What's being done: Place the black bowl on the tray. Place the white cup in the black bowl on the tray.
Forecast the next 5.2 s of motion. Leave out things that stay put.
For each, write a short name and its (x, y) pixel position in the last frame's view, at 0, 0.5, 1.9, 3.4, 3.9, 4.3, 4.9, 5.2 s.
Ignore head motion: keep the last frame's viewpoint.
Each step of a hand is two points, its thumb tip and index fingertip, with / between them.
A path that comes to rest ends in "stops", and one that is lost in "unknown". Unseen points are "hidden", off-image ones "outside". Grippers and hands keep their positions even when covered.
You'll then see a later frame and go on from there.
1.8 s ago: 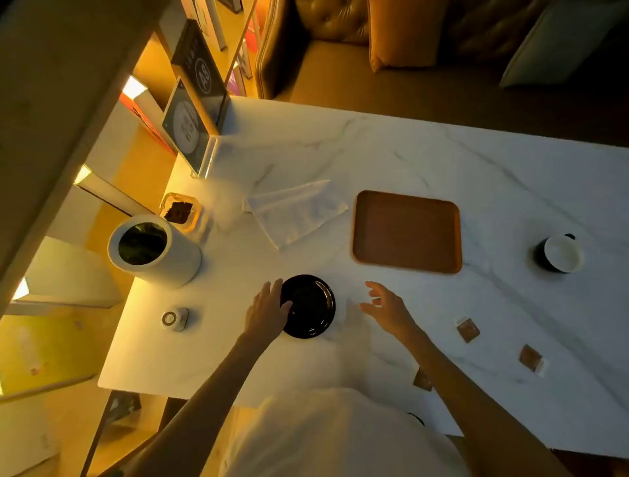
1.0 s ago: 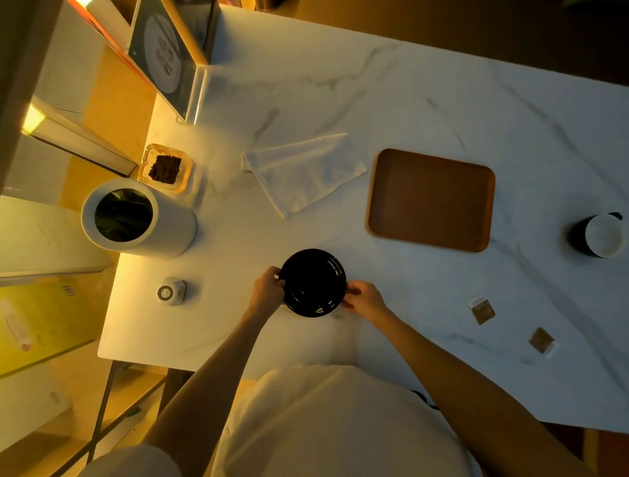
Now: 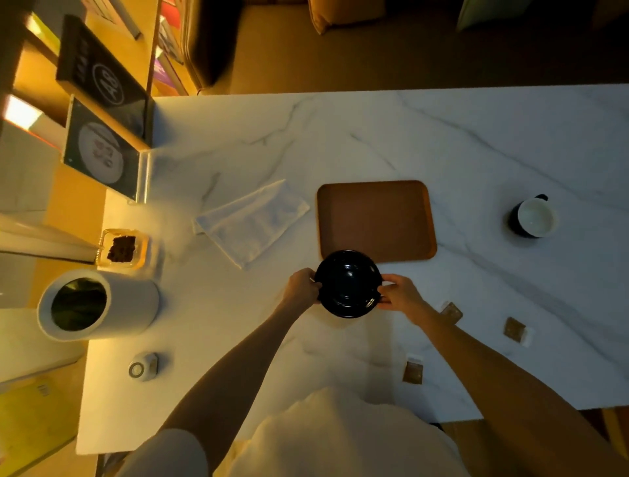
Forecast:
glossy black shallow bowl: (348, 283) (357, 227) (348, 221) stops
left hand: (316, 286)/(317, 283) (327, 231)/(325, 224) (319, 224)/(317, 219) (330, 299)/(310, 288) (406, 292)/(386, 288) unknown
right hand: (380, 294)/(377, 283) (385, 234)/(384, 225) (375, 221)/(376, 221) (423, 316)/(434, 292) (508, 320)/(514, 302) (580, 267)/(580, 254) (565, 222)/(559, 215) (558, 223)/(547, 213)

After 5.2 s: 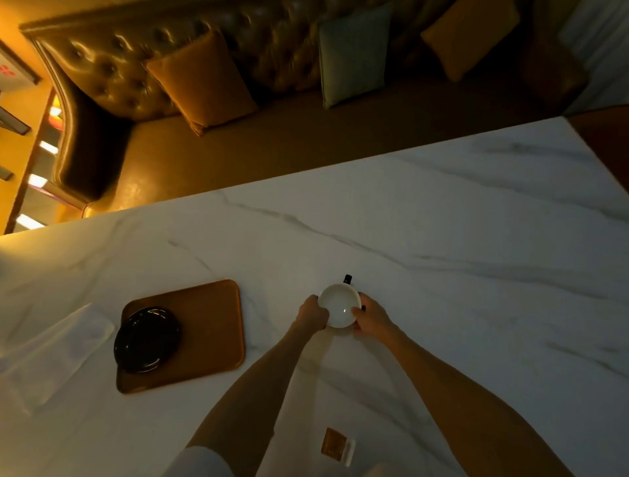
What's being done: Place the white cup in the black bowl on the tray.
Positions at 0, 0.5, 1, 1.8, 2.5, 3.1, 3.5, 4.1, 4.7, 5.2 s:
white cup with black exterior: (340, 306) (306, 338) (222, 404) outside (58, 469) (126, 352) (141, 345) stops
left hand: (321, 314)/(319, 306) (293, 351)/(279, 340) (205, 439)/(209, 411) outside outside/(41, 450) (105, 364)/(108, 344) (122, 353)/(123, 337) (124, 351)/(125, 337) (121, 348)/(125, 335) (119, 348)/(123, 335)
right hand: (355, 309)/(353, 295) (322, 341)/(315, 320) (233, 412)/(226, 383) outside outside/(60, 444) (133, 355)/(140, 332) (147, 345)/(153, 325) (150, 343)/(157, 325) stops

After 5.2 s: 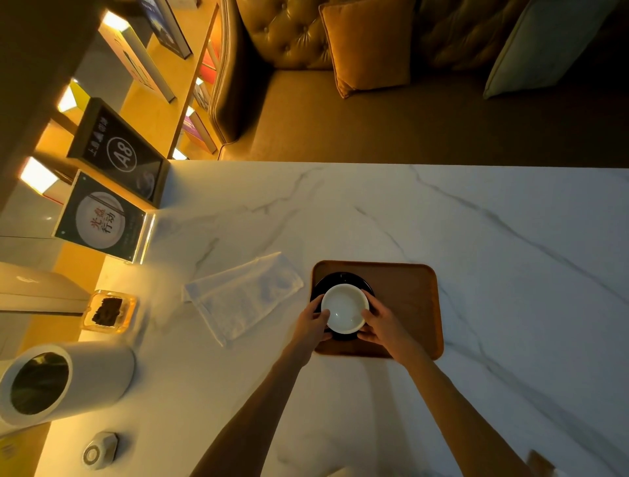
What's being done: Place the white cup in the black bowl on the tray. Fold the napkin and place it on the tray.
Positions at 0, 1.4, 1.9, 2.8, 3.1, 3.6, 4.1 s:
white cloth napkin: (242, 296) (242, 296) (242, 296) (235, 308) (218, 339) (79, 339) (108, 394)
left hand: (327, 308)/(321, 294) (225, 400)/(223, 384) (213, 349)/(214, 340) (225, 341)/(227, 336) (173, 313)/(177, 309) (4, 388)/(48, 371) unknown
right hand: (360, 310)/(362, 294) (330, 393)/(333, 361) (281, 325)/(279, 313) (264, 319)/(257, 296) (175, 327)/(180, 310) outside unknown

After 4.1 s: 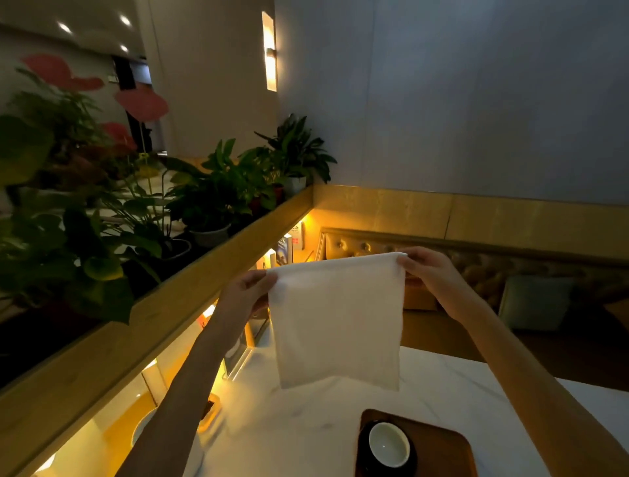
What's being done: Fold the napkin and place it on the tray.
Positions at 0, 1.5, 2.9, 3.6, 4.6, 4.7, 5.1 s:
white cloth napkin: (337, 321) (341, 392) (326, 396) (352, 388) (353, 366) (353, 369) (350, 374)
left hand: (276, 277)/(282, 275) (331, 332)/(339, 320) (314, 353)/(323, 357) (343, 384)/(344, 373) (279, 361)/(281, 364) (274, 352)/(280, 354) (273, 343)/(270, 344)
right hand: (399, 260)/(392, 257) (352, 327)/(343, 319) (337, 353)/(327, 328) (339, 323)/(336, 316) (409, 314)/(408, 310) (413, 319)/(411, 316) (420, 333)/(418, 332)

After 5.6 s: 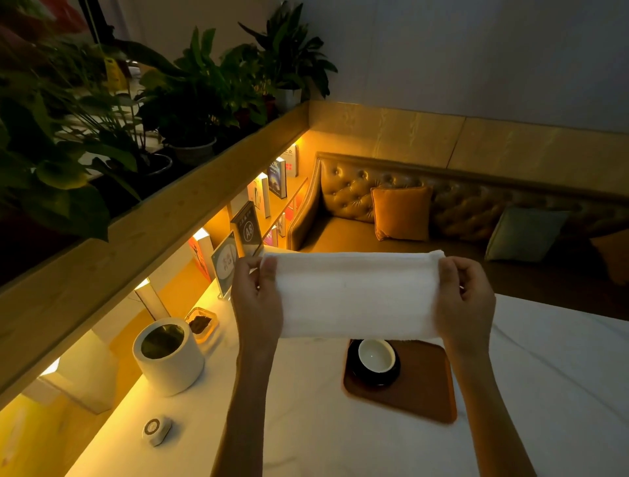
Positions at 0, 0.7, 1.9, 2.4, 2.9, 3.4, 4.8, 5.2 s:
white cloth napkin: (357, 295) (349, 320) (336, 307) (336, 318) (330, 324) (337, 333) (352, 309) (359, 308)
left hand: (268, 257)/(266, 259) (323, 283)/(321, 286) (328, 295)/(326, 287) (319, 298)/(319, 293) (307, 300)/(314, 300) (311, 328)/(318, 317) (315, 322)/(325, 295) (333, 330)/(328, 287)
right hand: (447, 261)/(444, 262) (374, 287)/(382, 284) (342, 301)/(344, 289) (345, 298)/(360, 275) (363, 314)/(368, 294) (366, 328)/(372, 292) (397, 314)/(382, 291) (389, 322)/(386, 290)

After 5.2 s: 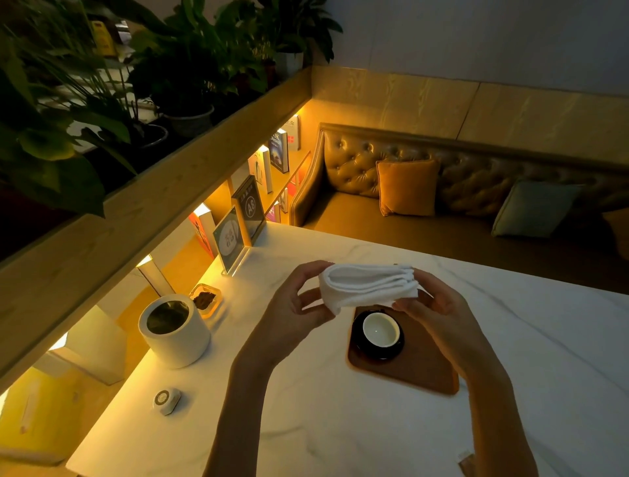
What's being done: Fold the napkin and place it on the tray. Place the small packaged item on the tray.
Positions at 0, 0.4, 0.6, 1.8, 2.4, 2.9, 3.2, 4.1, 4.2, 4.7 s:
white cloth napkin: (368, 285) (372, 293) (377, 294) (460, 366) (433, 370) (432, 368) (428, 372) stops
left hand: (340, 308)/(335, 263) (342, 287)/(344, 274) (345, 278)/(348, 274) (430, 342)/(434, 340) (412, 354)/(408, 356) (416, 384)/(420, 361) (422, 396)/(414, 365) (419, 390)/(416, 358) (418, 386)/(413, 355) (403, 396)/(389, 363)
right hand: (399, 300)/(396, 267) (405, 291)/(398, 281) (418, 288)/(406, 284) (487, 363)/(481, 361) (452, 369)/(451, 368) (450, 367)/(448, 356) (434, 384)/(439, 367) (427, 382)/(438, 372) (427, 379)/(437, 359) (453, 415)/(460, 394)

